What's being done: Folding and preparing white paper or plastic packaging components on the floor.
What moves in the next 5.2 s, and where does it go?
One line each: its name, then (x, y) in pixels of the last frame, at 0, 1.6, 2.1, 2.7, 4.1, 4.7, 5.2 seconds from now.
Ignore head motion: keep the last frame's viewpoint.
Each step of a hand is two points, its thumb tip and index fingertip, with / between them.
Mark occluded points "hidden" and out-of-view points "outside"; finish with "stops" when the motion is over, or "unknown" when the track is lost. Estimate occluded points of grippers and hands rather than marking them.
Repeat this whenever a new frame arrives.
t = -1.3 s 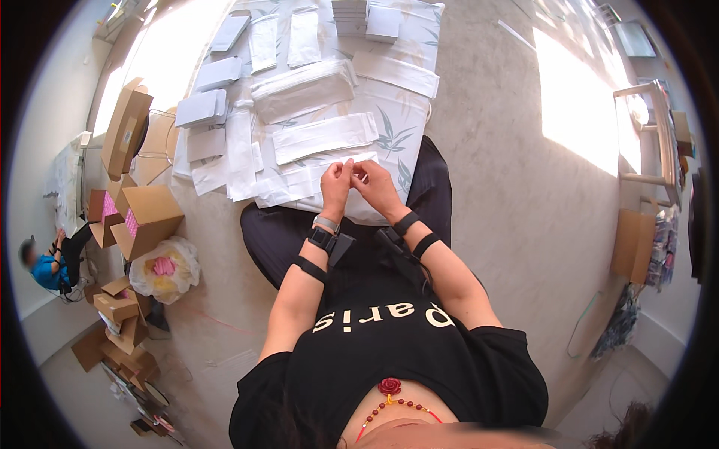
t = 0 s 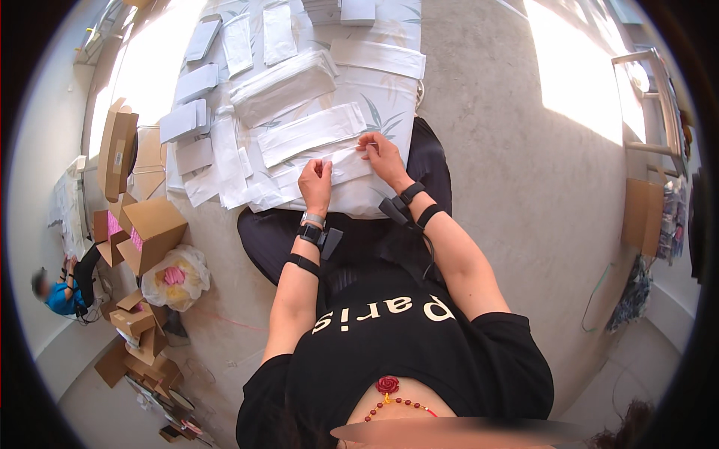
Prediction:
long white paper strip: (292, 185) (292, 185) (294, 185) (287, 191) (350, 161) (357, 159) (358, 158)
left hand: (330, 162)/(324, 166) (373, 196)/(372, 169) (278, 198)/(259, 199) (267, 190)/(251, 192) (316, 184)/(311, 179) stops
right hand: (368, 146)/(360, 141) (370, 141)/(362, 137) (334, 185)/(331, 158) (308, 193)/(316, 161) (403, 134)/(402, 132) (411, 141)/(413, 142) (339, 167)/(334, 161)

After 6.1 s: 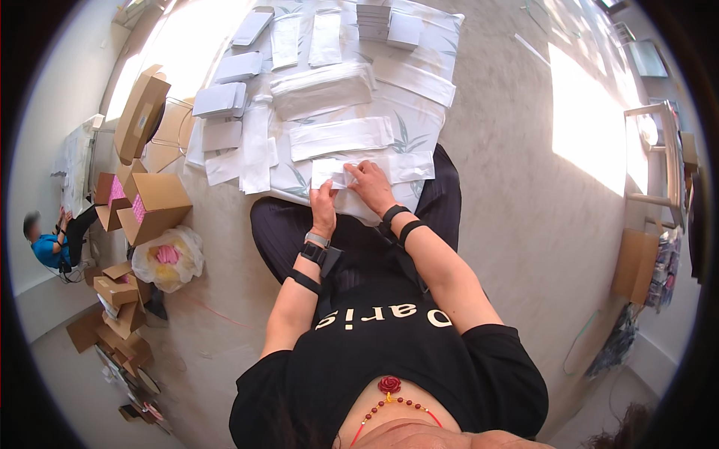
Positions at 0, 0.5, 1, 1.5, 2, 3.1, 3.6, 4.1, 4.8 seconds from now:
long white paper strip: (380, 168) (384, 169) (388, 169) (386, 169) (387, 169) (405, 167) stops
long white paper strip: (340, 137) (340, 137) (340, 137) (340, 137) (340, 137) (339, 138) (337, 138) (333, 137) (286, 145)
left hand: (327, 181)/(330, 174) (335, 178)/(339, 172) (377, 192)/(364, 172) (339, 178)/(334, 167) (349, 182)/(348, 166) (374, 144)/(371, 139) (370, 140)/(366, 140) (360, 135)/(357, 134) (267, 155)/(267, 145)
right hand: (351, 187)/(346, 166) (349, 186)/(347, 163) (387, 166)/(391, 162) (387, 170)/(391, 158) (388, 170)/(391, 158) (370, 176)/(369, 168) (369, 177)/(368, 168) (366, 177)/(366, 168) (324, 161)/(322, 152)

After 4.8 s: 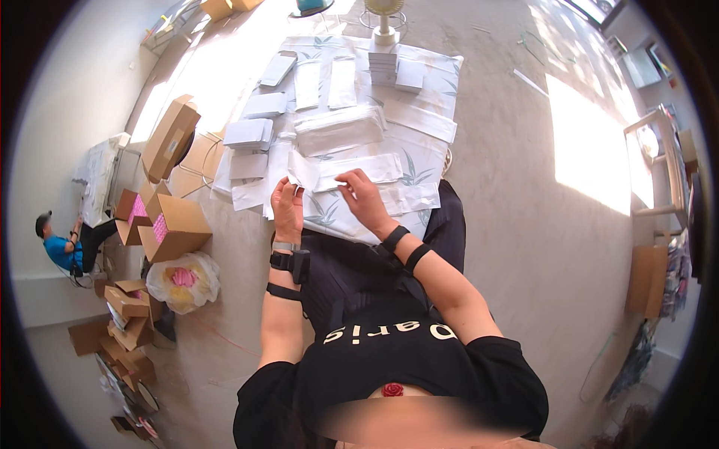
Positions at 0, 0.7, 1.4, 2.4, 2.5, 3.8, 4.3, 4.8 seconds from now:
long white paper strip: (309, 175) (314, 193) (324, 191) (338, 206) stops
left hand: (291, 182)/(292, 174) (313, 210)/(311, 202) (330, 205)/(329, 201) (268, 201)/(268, 198) (266, 203)/(266, 199) (326, 212)/(318, 217) stops
right hand: (342, 190)/(340, 181) (320, 207)/(319, 193) (336, 205)/(335, 197) (400, 205)/(399, 206) (400, 206)/(400, 207) (395, 211)/(397, 212) stops

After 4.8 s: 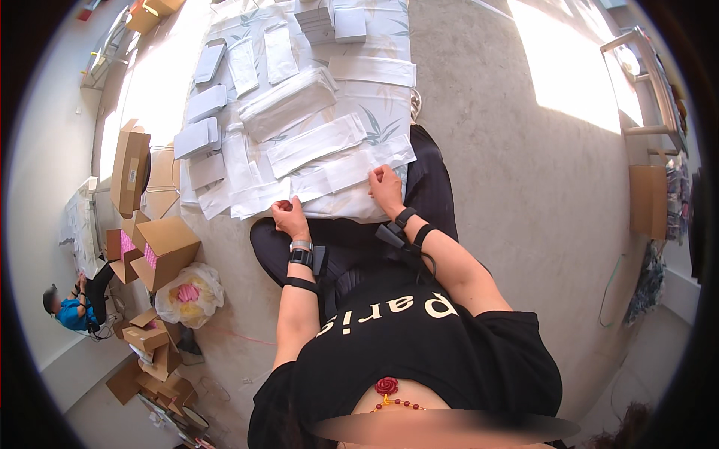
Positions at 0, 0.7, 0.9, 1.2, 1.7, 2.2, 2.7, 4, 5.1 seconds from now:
left hand: (295, 196)/(285, 202) (297, 197)/(286, 203) (297, 197)/(285, 203) (312, 194)/(295, 192) (363, 184)/(346, 158) (359, 184)/(344, 158) unknown
right hand: (369, 172)/(372, 176) (370, 172)/(373, 175) (369, 172)/(373, 175) (369, 172)/(372, 175) (371, 173)/(375, 176) (369, 167)/(371, 172) (374, 165)/(375, 166) (361, 149)/(356, 145) (401, 149)/(409, 133)

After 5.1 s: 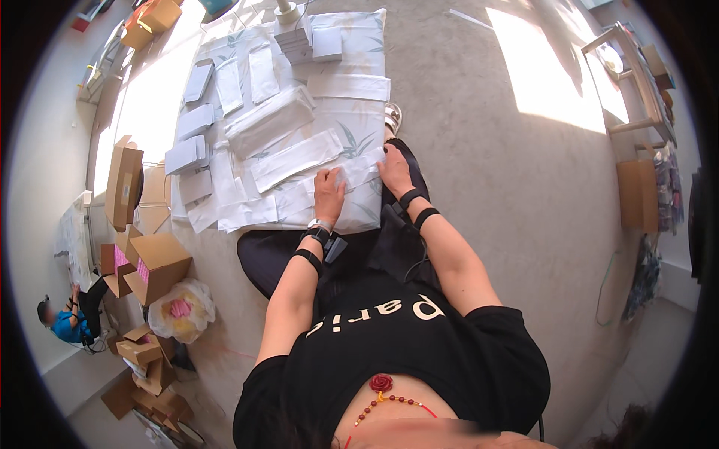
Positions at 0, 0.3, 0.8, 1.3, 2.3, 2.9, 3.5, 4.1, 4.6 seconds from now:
long white paper strip: (362, 167) (358, 168) (343, 175) (332, 177) (331, 183) stops
left hand: (343, 184)/(338, 168) (347, 187)/(342, 168) (348, 188)/(344, 170) (314, 173)/(326, 177) (315, 179)/(311, 180) (315, 181)/(309, 182) (313, 182)/(308, 183) (347, 195)/(345, 173) (352, 204)/(350, 179)
right hand: (379, 162)/(386, 146) (375, 157)/(379, 153) (342, 167)/(345, 166) (329, 180)/(332, 177) (346, 158)/(340, 156) stops

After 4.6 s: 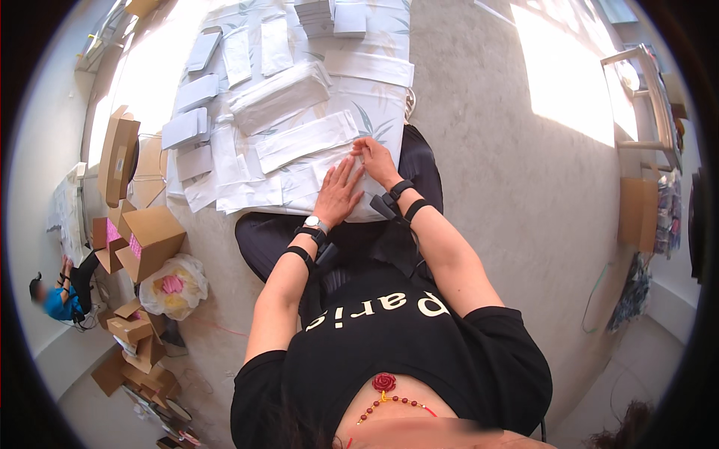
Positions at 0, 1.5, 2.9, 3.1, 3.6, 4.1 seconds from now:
long white paper strip: (285, 187) (271, 196) (272, 191) (262, 199) (248, 200) (285, 175)
left hand: (361, 192)/(361, 165) (298, 205)/(290, 189) (226, 200)/(224, 203) (224, 197)/(222, 200) (287, 177)/(272, 173) (307, 187)/(278, 184)
right hand: (362, 147)/(355, 144) (335, 174)/(332, 152) unknown

